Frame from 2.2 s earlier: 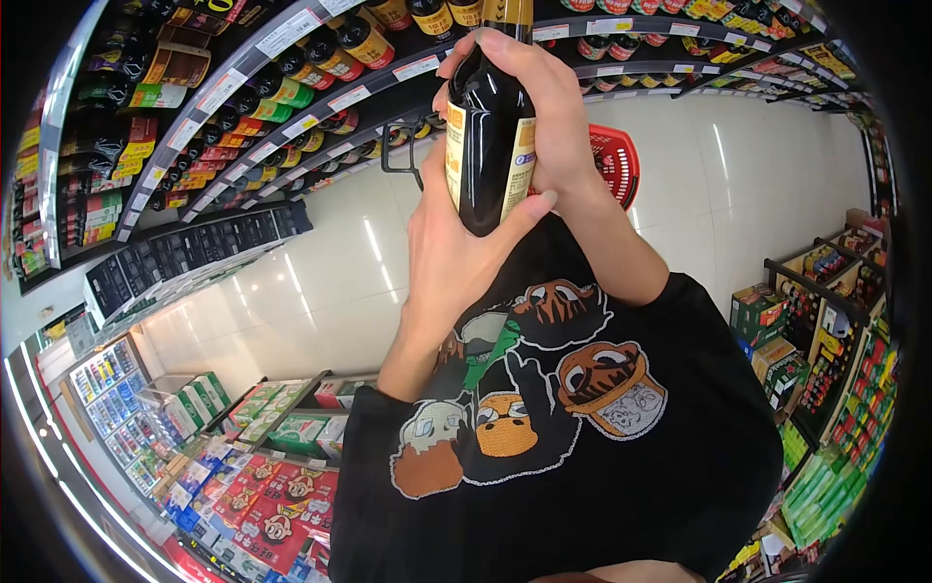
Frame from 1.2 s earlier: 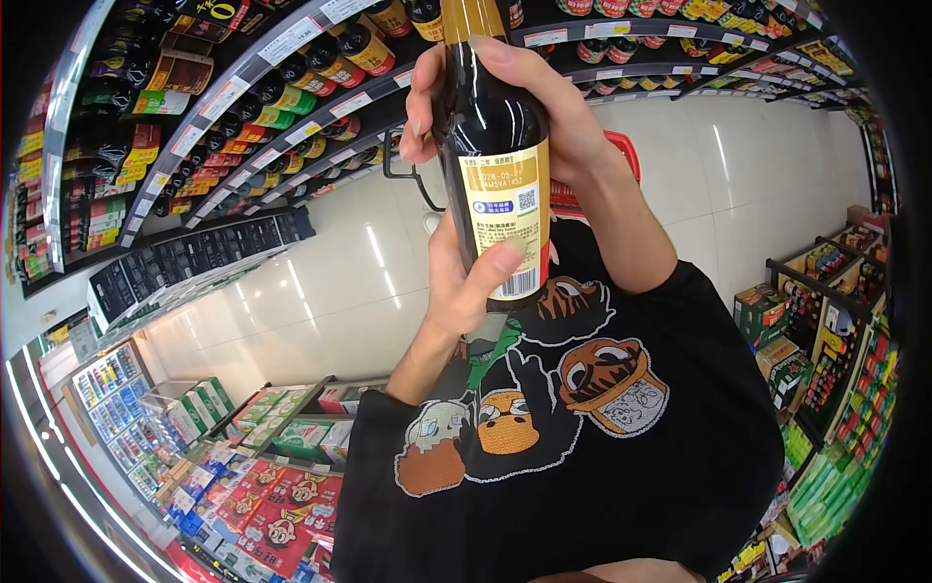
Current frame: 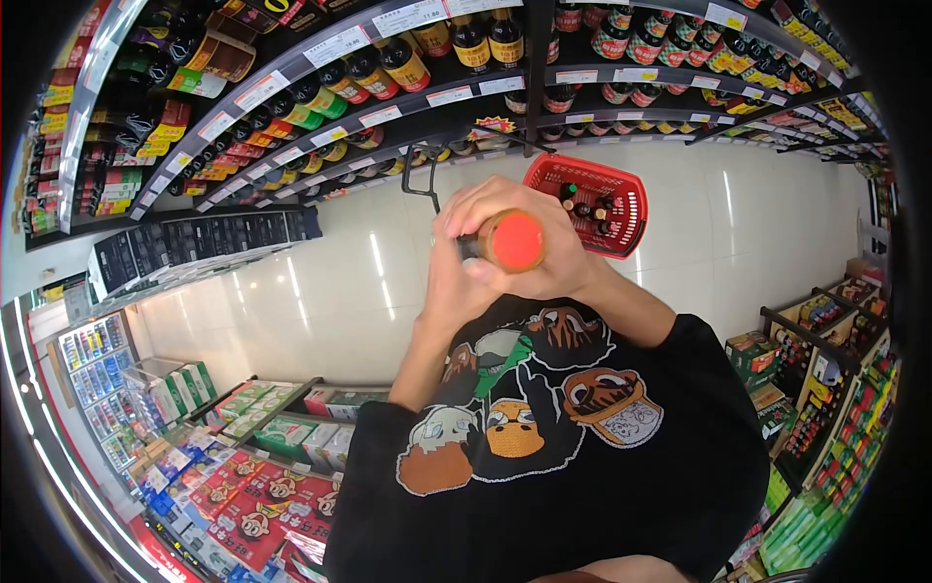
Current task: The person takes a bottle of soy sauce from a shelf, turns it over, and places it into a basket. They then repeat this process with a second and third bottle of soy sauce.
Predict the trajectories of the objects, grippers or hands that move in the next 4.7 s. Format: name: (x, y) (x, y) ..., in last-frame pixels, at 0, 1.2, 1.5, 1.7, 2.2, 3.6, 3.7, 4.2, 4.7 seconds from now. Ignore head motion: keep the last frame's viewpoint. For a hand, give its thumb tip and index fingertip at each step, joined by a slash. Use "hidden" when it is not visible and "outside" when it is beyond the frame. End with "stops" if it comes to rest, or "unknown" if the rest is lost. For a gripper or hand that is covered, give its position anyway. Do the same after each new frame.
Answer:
soy sauce bottle with red cap and gold label: (495, 243) (492, 242) (478, 234) (501, 226) (491, 203) (520, 379) (550, 378) (665, 304) (610, 245)
left hand: (516, 263)/(472, 208) (524, 252)/(472, 201) (533, 262)/(493, 204) (540, 296)/(534, 240) (402, 191)/(530, 192) (535, 370)/(522, 337) (556, 367)/(541, 332) (655, 315)/(651, 281) (608, 256)/(595, 225)
right hand: (470, 265)/(471, 224) (513, 256)/(475, 232) (481, 246)/(454, 199) (481, 210)/(414, 187) (435, 104)/(447, 146) (503, 423)/(500, 388) (536, 420)/(525, 386) (677, 332)/(668, 299) (619, 260)/(610, 242)

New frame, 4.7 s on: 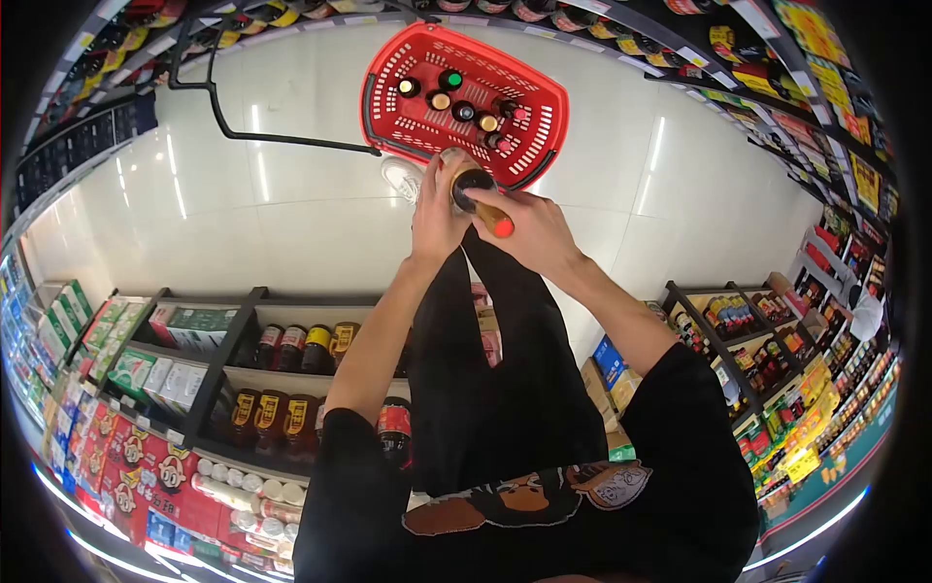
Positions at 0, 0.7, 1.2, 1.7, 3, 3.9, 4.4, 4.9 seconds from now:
soy sauce bottle with red cap and gold label: (476, 194) (438, 136) (433, 126) (433, 123) stops
left hand: (474, 206)/(459, 152) (441, 169)/(426, 146) (425, 155)/(420, 138) (438, 151)/(435, 136) (439, 152)/(435, 141) (453, 127)/(434, 127) (443, 127)/(431, 129) (442, 136)/(432, 127)
right hand: (483, 229)/(475, 192) (442, 151)/(440, 131) (429, 137)/(431, 123) (431, 138)/(432, 121) (429, 139)/(444, 111) (435, 111)/(429, 93) (441, 113)/(436, 97) (446, 106)/(437, 98)

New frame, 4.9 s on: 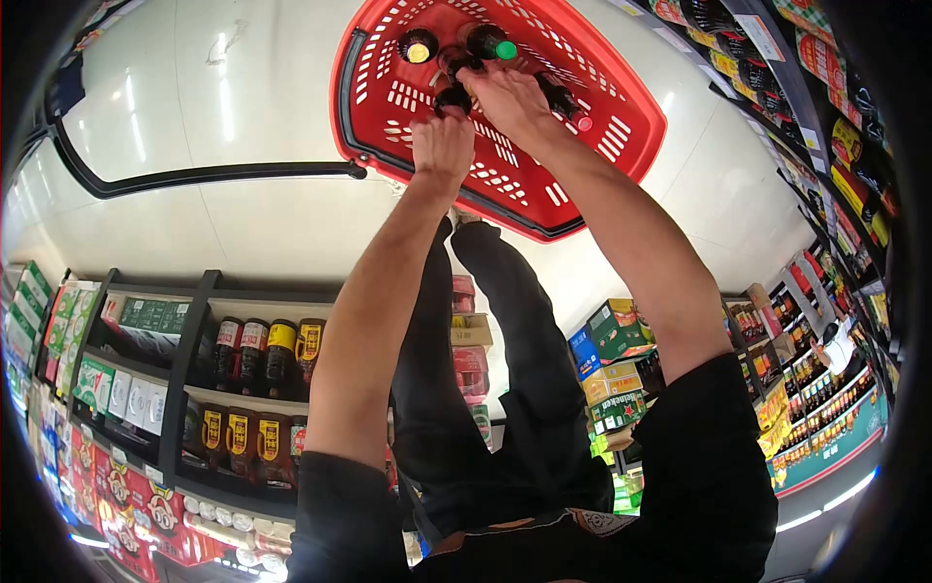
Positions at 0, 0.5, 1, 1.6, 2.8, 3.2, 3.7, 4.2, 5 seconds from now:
soy sauce bottle with red cap and gold label: (451, 101) (457, 104) (463, 104) (462, 108) (457, 103) (467, 104) stops
left hand: (462, 132)/(447, 113) (478, 126)/(460, 111) (475, 122)/(463, 116) (467, 135)/(458, 124) (453, 126)/(443, 116) (480, 128)/(463, 115) (485, 134)/(460, 104) (474, 171)/(483, 129) (474, 171)/(480, 126)
right hand: (480, 92)/(465, 73) (492, 99)/(479, 61) (539, 130)/(546, 103) (508, 117)/(520, 100) (513, 123)/(525, 102) (533, 156)/(544, 133) (552, 182)/(559, 158) (508, 159)/(509, 114) (506, 157)/(507, 115)

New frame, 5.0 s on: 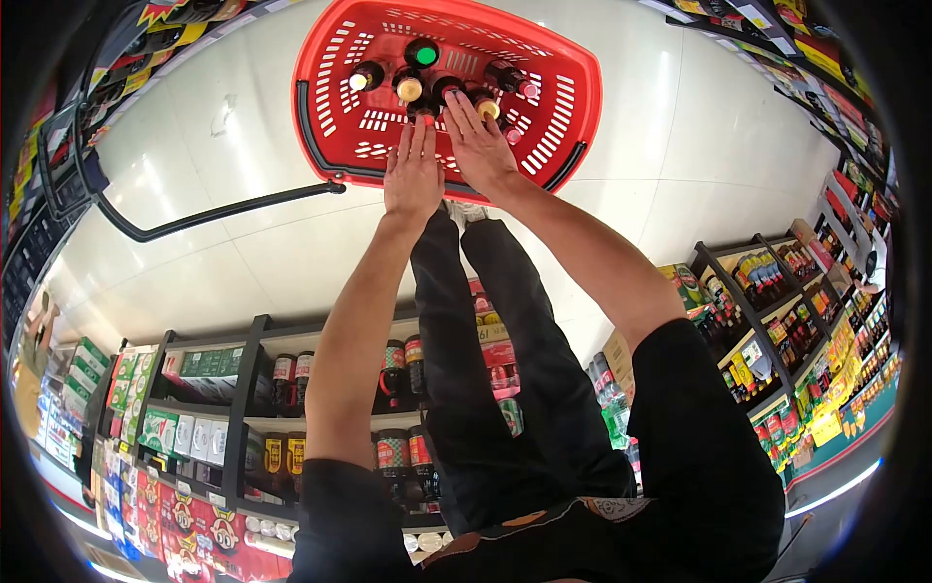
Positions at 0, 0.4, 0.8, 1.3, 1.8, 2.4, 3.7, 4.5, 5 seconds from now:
left hand: (436, 164)/(428, 124) (435, 161)/(431, 124) (438, 153)/(432, 116) (436, 156)/(428, 118) (416, 296)/(418, 272) outside unknown
right hand: (462, 143)/(450, 107) (461, 129)/(442, 95) (457, 104)/(445, 83) (444, 107)/(447, 77) (532, 221)/(532, 186) unknown

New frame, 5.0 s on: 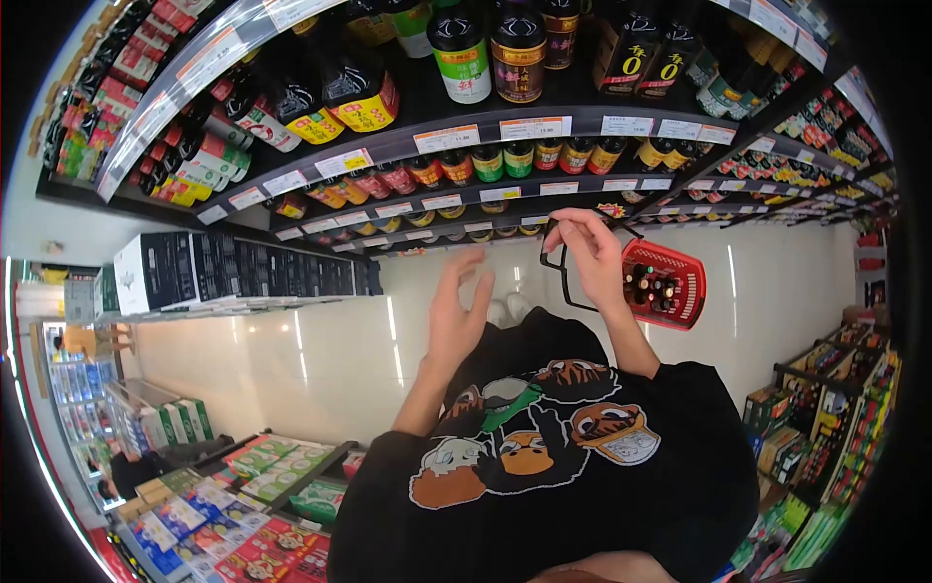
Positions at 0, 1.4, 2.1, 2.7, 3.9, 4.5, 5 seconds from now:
wide soy sauce bottle with yellow label and yellow cap: (354, 83) (354, 83) (354, 83) (351, 91) (359, 68) (363, 68) (367, 66)
left hand: (489, 275)/(481, 252) (476, 122)/(433, 78) (442, 290)/(452, 282) (421, 282)/(431, 273) (399, 250)/(407, 241) (393, 244)/(403, 234) (385, 240)/(394, 227)
right hand: (563, 227)/(552, 217) (510, 276)/(502, 264) (431, 195)/(429, 168) (307, 86)/(347, 46) (320, 55)/(348, 18) (323, 52)/(350, 19) (322, 53)/(356, 41)

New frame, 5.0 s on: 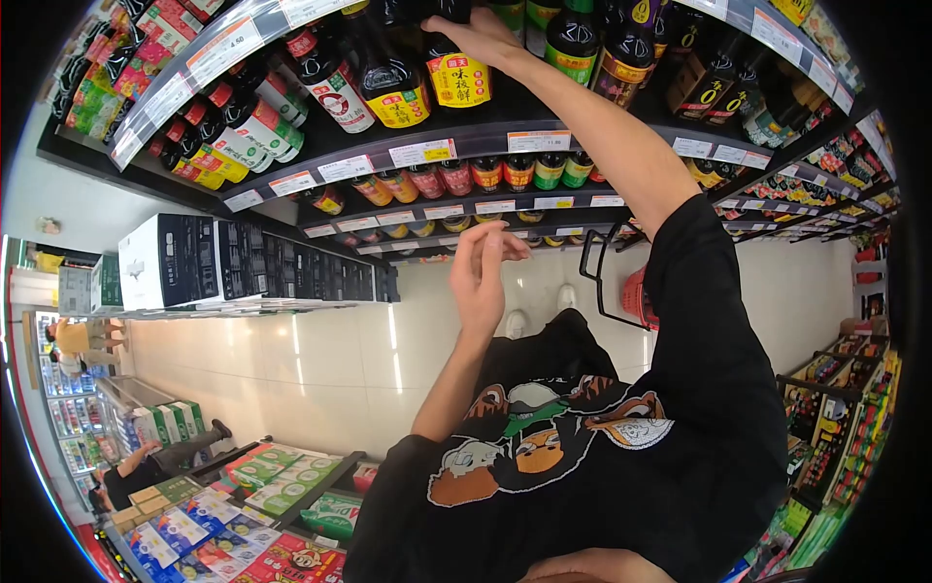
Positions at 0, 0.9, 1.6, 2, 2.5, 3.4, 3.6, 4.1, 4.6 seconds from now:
wide soy sauce bottle with yellow label and yellow cap: (456, 54) (467, 57) (498, 135) (516, 207) (558, 262) (569, 271) (572, 269) (571, 250) (564, 251)
left hand: (495, 237)/(503, 224) (468, 175)/(454, 157) (444, 145)/(499, 139) (460, 210)/(516, 196) (498, 258)/(569, 264) (496, 261)/(578, 277) (517, 262)/(569, 261) (513, 248)/(598, 269) (507, 253)/(599, 274)
right hand: (421, 29)/(446, 27) (432, 17)/(457, 26) (463, 103)/(471, 118) (493, 188)/(499, 177) (583, 168)/(511, 189) (593, 185)/(545, 212) (602, 184)/(553, 209) (590, 158)/(553, 188) (582, 158)/(547, 193)

